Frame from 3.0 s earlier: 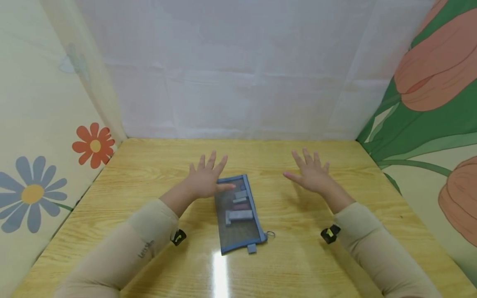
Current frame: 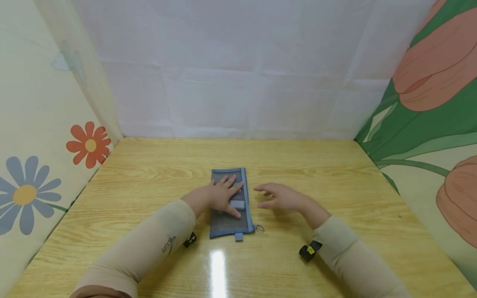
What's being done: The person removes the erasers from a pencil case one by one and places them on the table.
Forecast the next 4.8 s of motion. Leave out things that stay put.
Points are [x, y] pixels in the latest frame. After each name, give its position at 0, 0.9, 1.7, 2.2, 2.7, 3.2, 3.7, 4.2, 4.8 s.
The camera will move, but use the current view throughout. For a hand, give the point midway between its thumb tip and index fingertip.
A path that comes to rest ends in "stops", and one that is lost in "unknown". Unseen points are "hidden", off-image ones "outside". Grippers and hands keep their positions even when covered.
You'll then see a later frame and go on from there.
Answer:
right hand: [248, 196] [250, 225] [251, 227] [253, 223] [253, 221] [251, 218] [251, 216] [250, 211] [249, 200]

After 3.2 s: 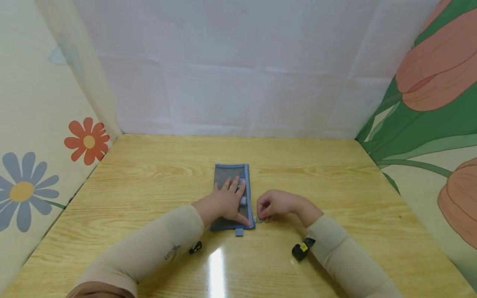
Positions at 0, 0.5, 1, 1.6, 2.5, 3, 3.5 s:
right hand: [251, 217] [252, 215] [251, 210] [250, 199] [249, 184] [249, 176] [249, 171]

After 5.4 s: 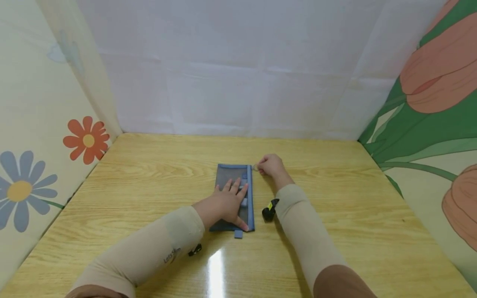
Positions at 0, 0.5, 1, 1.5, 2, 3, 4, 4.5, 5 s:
right hand: [250, 167] [254, 165] [253, 169] [253, 174] [253, 179] [245, 197] stops

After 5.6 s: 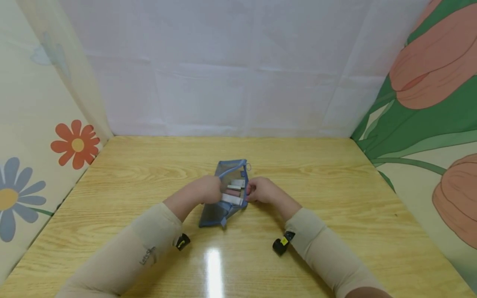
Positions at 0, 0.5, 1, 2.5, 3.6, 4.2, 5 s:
white eraser: [232, 198] [232, 198] [232, 198] [232, 198] [234, 198] [236, 194] [262, 166]
left hand: [207, 197] [209, 193] [213, 191] [217, 189] stops
right hand: [239, 198] [239, 198] [239, 198] [233, 199] [232, 202] [236, 194] [263, 167]

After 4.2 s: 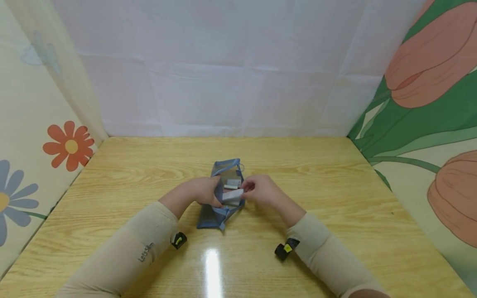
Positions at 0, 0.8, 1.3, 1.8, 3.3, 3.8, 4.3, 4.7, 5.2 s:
white eraser: [233, 195] [258, 166] [274, 159] [277, 162] stops
right hand: [233, 194] [260, 167] [275, 162] [276, 165] [278, 167] [276, 159] [246, 167] [230, 192] [227, 205]

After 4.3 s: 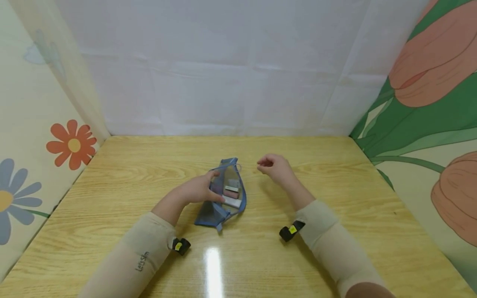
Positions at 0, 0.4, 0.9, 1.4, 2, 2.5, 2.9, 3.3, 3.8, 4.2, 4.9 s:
white eraser: [232, 201] [232, 201] [232, 201] [233, 201] [234, 198] [237, 198] [243, 194] [255, 182] [274, 168] [279, 171] [278, 170]
right hand: [250, 166] [234, 191] [231, 205] [232, 205] [235, 199] [238, 196] [244, 191] [257, 180] [273, 170] [279, 173] [280, 172]

